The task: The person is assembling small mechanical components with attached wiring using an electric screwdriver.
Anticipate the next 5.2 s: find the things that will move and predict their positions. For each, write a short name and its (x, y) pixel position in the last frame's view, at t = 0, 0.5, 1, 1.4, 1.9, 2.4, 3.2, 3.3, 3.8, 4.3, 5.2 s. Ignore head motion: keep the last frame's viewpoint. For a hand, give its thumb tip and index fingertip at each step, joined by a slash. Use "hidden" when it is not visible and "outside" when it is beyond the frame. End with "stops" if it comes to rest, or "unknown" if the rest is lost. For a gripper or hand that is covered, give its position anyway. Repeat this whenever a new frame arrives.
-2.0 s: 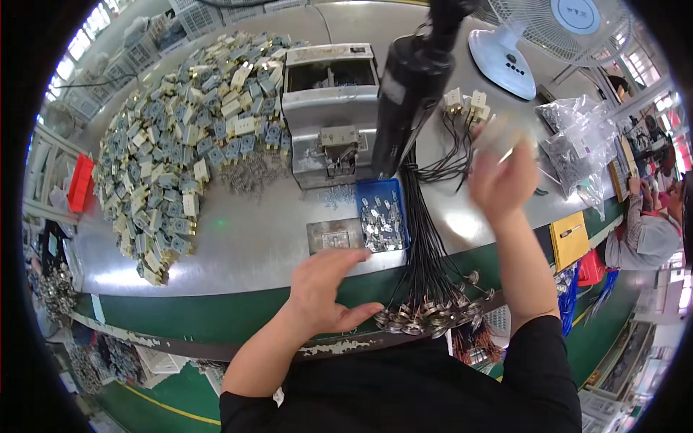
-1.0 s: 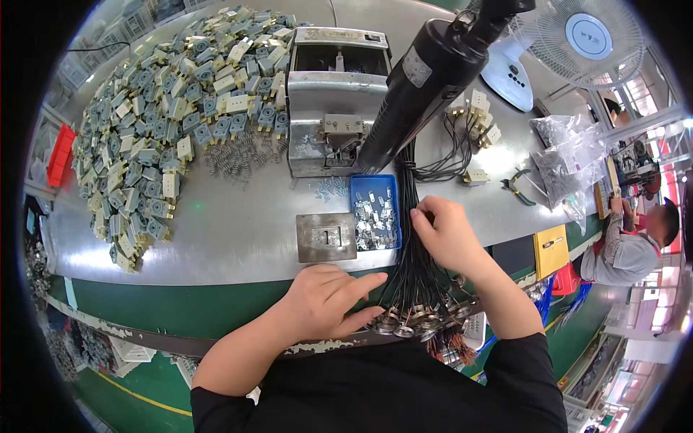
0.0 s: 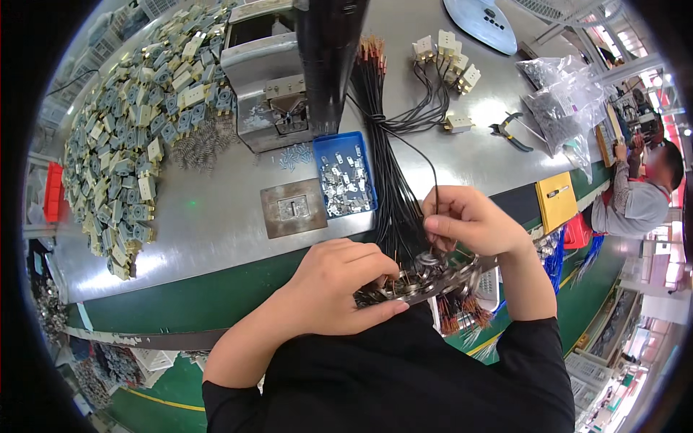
round metal cap with black wire: (424, 260) (416, 240) (406, 238) (413, 243) (430, 206) (338, 219) (263, 232) (265, 220) (287, 215) (308, 235) (268, 186)
flanged metal cup with black wire: (442, 263) (442, 237) (433, 237) (458, 261) (422, 281) (453, 274) stops
left hand: (399, 305)/(388, 282) (403, 300)/(393, 282) (387, 263)/(389, 223) (387, 257)/(397, 215) (391, 256)/(389, 251) (377, 253)/(359, 196) (268, 239)/(258, 230) (273, 232)/(271, 214) (290, 233)/(301, 203) (320, 260)/(317, 236) (272, 194)/(276, 180)
right hand: (423, 227)/(431, 227) (421, 182)/(418, 193) (423, 185)/(418, 191) (419, 196)/(420, 203) (433, 152)/(429, 155) (355, 173)/(350, 153) (307, 228)/(286, 216) (311, 222)/(287, 207) (313, 224)/(309, 209) (304, 237)/(302, 206) (313, 191)/(276, 181)

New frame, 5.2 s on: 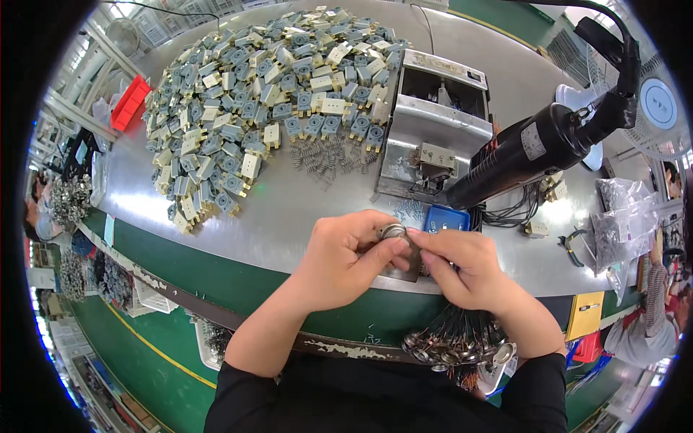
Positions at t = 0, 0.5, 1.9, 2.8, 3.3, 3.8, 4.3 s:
round metal cap with black wire: (394, 234) (395, 256) (475, 259) (447, 235) (512, 262) (507, 259) (476, 265)
grey and cream switch block: hidden hidden (222, 208) (291, 249) (387, 259) (393, 252) (393, 255)
left hand: (394, 241)/(401, 231) (403, 264)/(410, 252) (235, 215)/(221, 195) (303, 257)/(290, 214) (388, 270)/(396, 250) (393, 266)/(402, 254) (379, 203)/(368, 180)
right hand: (429, 254)/(408, 235) (430, 269)/(403, 246) (456, 262)/(454, 240) (464, 242)/(466, 233) (465, 240)/(462, 228) (463, 245)/(457, 237) (463, 265)/(456, 259)

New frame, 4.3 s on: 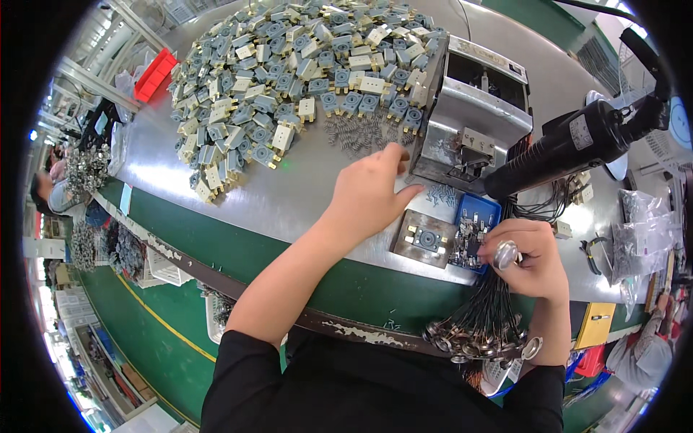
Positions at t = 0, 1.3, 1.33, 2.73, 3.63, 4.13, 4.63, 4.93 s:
round metal cap with black wire: (506, 255) (489, 233) (491, 231) (438, 227) (428, 239) stops
left hand: (413, 185)/(403, 161) (416, 234)/(426, 225) (418, 236)/(428, 227) (433, 243)/(444, 210) (427, 256)/(436, 231) (426, 257)/(435, 234) (426, 255)/(438, 234) (429, 252)/(438, 231)
right hand: (493, 255)/(487, 248) (510, 254)/(497, 252) (512, 253)/(499, 250) (465, 243)/(458, 234) (457, 253)/(453, 245) (455, 250)/(450, 240) (462, 243)/(453, 237) (468, 230)/(463, 220)

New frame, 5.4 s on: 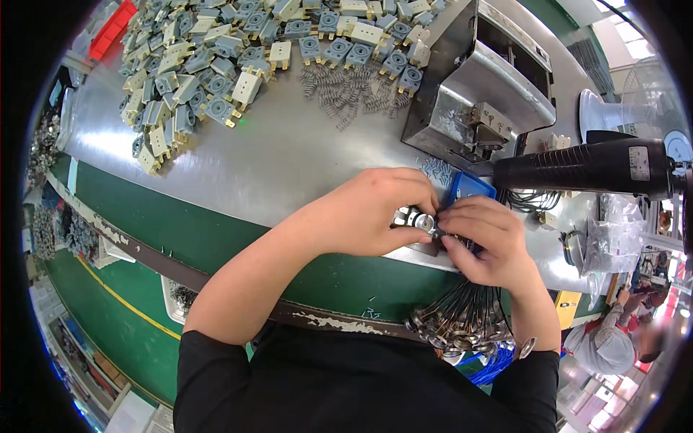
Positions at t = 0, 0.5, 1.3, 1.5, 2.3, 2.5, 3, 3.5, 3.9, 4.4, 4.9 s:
black electric screwdriver: (590, 168) (590, 168) (590, 168) (600, 145) (611, 108) (612, 111) (614, 128) (611, 130) (619, 146) (614, 140) (623, 151)
right hand: (448, 235)/(445, 226) (443, 224)/(445, 217) (637, 216)/(617, 142) (646, 193)/(574, 81) (663, 155)/(585, 52) (663, 159)/(583, 53) (669, 181)/(589, 57) (665, 183)/(593, 61) (671, 217)/(614, 71) (663, 196)/(592, 69) (674, 223)/(613, 73)

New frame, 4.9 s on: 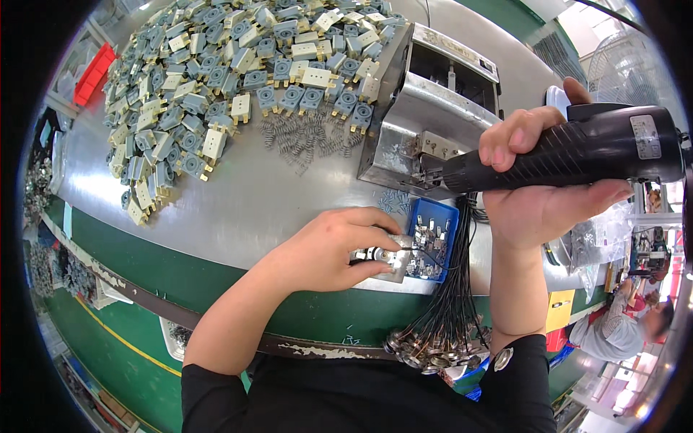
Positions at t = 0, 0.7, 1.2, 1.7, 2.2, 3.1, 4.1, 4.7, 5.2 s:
black electric screwdriver: (572, 154) (566, 141) (559, 129) (559, 156) (541, 156) (523, 195) (526, 230) (527, 228) (521, 230)
left hand: (381, 269)/(396, 249) (381, 269)/(396, 249) (379, 271)/(394, 251) (377, 273)/(394, 252) (366, 270)/(382, 250) (380, 269)/(391, 247) (390, 266)/(398, 246) stops
right hand: (642, 217)/(556, 69) (628, 190)/(545, 67) (620, 185)/(521, 63) (637, 221)/(548, 111) (614, 227)/(557, 144) (605, 249)/(483, 107) (597, 305)/(502, 120) (599, 301)/(503, 120) (598, 309)/(505, 121)

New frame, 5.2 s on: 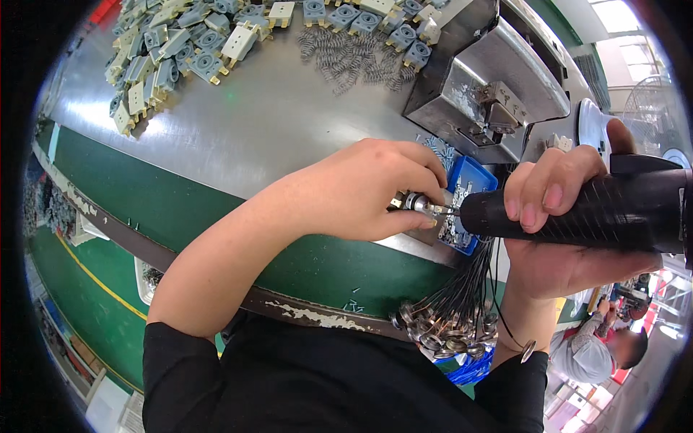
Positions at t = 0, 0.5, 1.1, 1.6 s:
black electric screwdriver: (596, 208) (598, 207) (591, 226) (595, 251)
right hand: (658, 300)/(608, 94) (659, 291)/(603, 91) (624, 341)/(600, 137) (645, 318)/(607, 103)

